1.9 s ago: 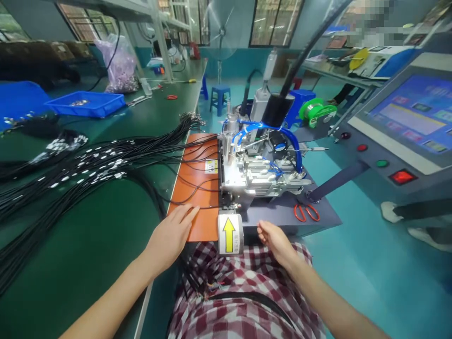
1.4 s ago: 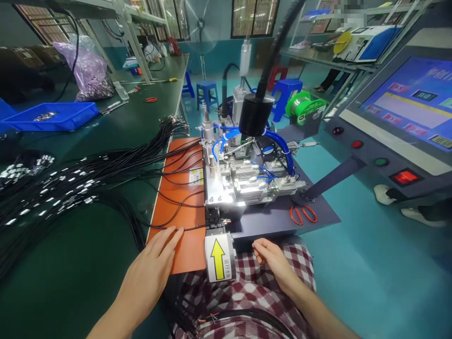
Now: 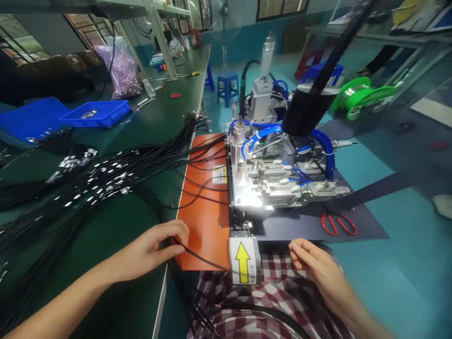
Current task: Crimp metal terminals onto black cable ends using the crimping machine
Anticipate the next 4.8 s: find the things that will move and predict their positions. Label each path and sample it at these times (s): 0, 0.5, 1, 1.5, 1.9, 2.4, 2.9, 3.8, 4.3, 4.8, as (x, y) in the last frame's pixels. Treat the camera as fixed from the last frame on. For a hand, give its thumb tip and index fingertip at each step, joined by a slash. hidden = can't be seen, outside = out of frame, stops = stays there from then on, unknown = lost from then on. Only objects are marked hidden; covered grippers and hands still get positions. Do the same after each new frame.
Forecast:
black cable with stripped end: (192, 253) (219, 250) (198, 244) (193, 242) (192, 243) (192, 240) (190, 241) (192, 245) stops
left hand: (185, 243)/(186, 250) (215, 249)/(214, 247) (264, 238)/(262, 244) (259, 229)/(252, 238) (257, 232)/(247, 239) (254, 230)/(258, 235) (253, 232)/(251, 240) (252, 233)/(250, 241) (254, 233)/(250, 240) (255, 241)/(252, 247)
right hand: (291, 243)/(294, 255) (277, 258)/(274, 251) (279, 237)/(275, 242) (267, 222)/(264, 230) (258, 232)/(259, 238) (254, 238)/(255, 244) (253, 241)/(257, 248) (258, 239)/(258, 242) (257, 231)/(260, 240) (262, 224)/(267, 235)

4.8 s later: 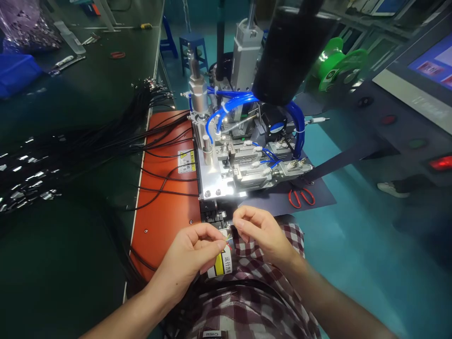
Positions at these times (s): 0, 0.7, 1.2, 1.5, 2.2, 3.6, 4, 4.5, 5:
right hand: (234, 220)/(239, 230) (229, 233)/(232, 240) (227, 238)/(231, 242) (228, 238)/(231, 244) (227, 236)/(228, 235) (225, 236)/(231, 241) (225, 234)/(230, 240) stops

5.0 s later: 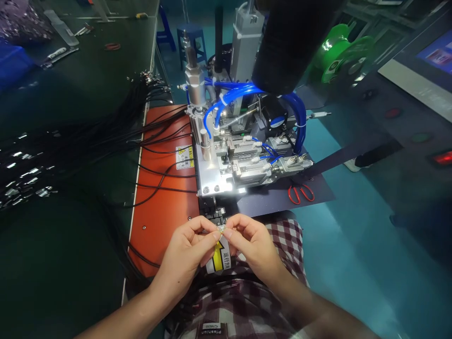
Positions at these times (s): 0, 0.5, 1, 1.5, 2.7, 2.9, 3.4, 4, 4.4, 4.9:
black cable with stripped end: (148, 262) (149, 262) (151, 260) (147, 258) (153, 248) (154, 247) (154, 247) stops
left hand: (221, 229)/(217, 238) (223, 231)/(218, 239) (223, 233)/(222, 233) (213, 219)/(216, 221) (206, 220)/(220, 211) (205, 220)/(220, 210) (207, 221)/(221, 210) (210, 219)/(221, 210) stops
right hand: (223, 230)/(227, 235) (226, 231)/(228, 237) (226, 229)/(231, 237) (226, 210)/(230, 218) (226, 206)/(229, 213) (226, 207)/(230, 214) (230, 207)/(229, 213) (230, 209)/(229, 213) (230, 209)/(229, 213) (227, 207)/(230, 213)

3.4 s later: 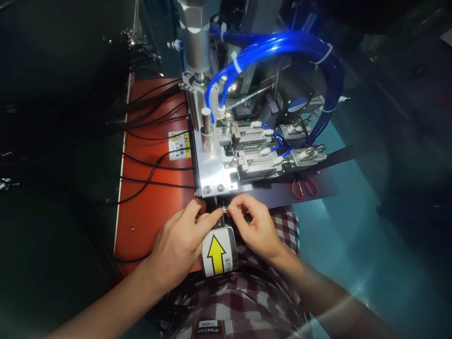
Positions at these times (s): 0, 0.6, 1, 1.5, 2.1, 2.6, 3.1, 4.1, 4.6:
left hand: (206, 223)/(221, 209) (209, 221)/(221, 209) (209, 221)/(222, 209) (210, 222)/(222, 209) (208, 222)/(222, 210) (209, 222)/(221, 211) (209, 222)/(221, 211) (201, 226)/(216, 213) (198, 230)/(217, 213)

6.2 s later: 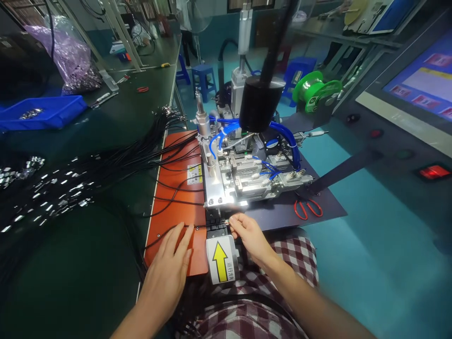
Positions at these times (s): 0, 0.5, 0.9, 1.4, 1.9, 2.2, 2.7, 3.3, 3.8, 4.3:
black cable with stripped end: (161, 235) (168, 234) (167, 234) (180, 218) stops
black cable with stripped end: hidden hidden hidden hidden (182, 264) (202, 253) (173, 244) (170, 247) stops
left hand: (189, 252)/(194, 228) (186, 247)/(193, 227) (183, 250)/(193, 227) (182, 241)/(194, 238) (172, 264)/(190, 258) (199, 261)/(211, 257) (236, 243)/(241, 252) (235, 238)/(233, 241) (227, 232)/(226, 237) (227, 234)/(227, 238)
right hand: (228, 216)/(232, 226) (245, 214)/(239, 223) (251, 219)/(247, 227) (258, 230)/(256, 235) (264, 230)/(260, 236) (252, 235)/(240, 236) (244, 233)/(241, 236) (234, 236)/(236, 244) (227, 238)/(230, 246) (232, 239)/(233, 246)

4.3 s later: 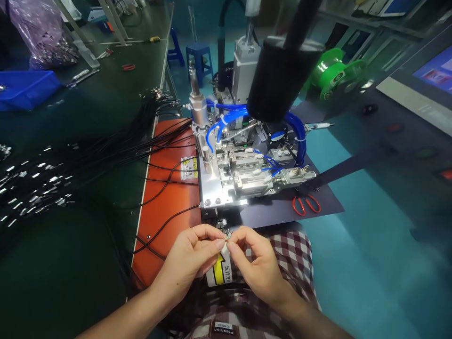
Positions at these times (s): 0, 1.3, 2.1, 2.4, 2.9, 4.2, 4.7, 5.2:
black cable with stripped end: (157, 254) (158, 257) (159, 257) (161, 252) (167, 228) stops
left hand: (225, 240)/(225, 243) (226, 241)/(221, 247) (226, 241)/(222, 247) (225, 241)/(227, 246) (208, 228)/(222, 223) (207, 232)/(225, 221) stops
right hand: (231, 244)/(231, 252) (224, 245)/(230, 254) (228, 237)/(231, 246) (229, 236)/(234, 246) (227, 218)/(231, 226) stops

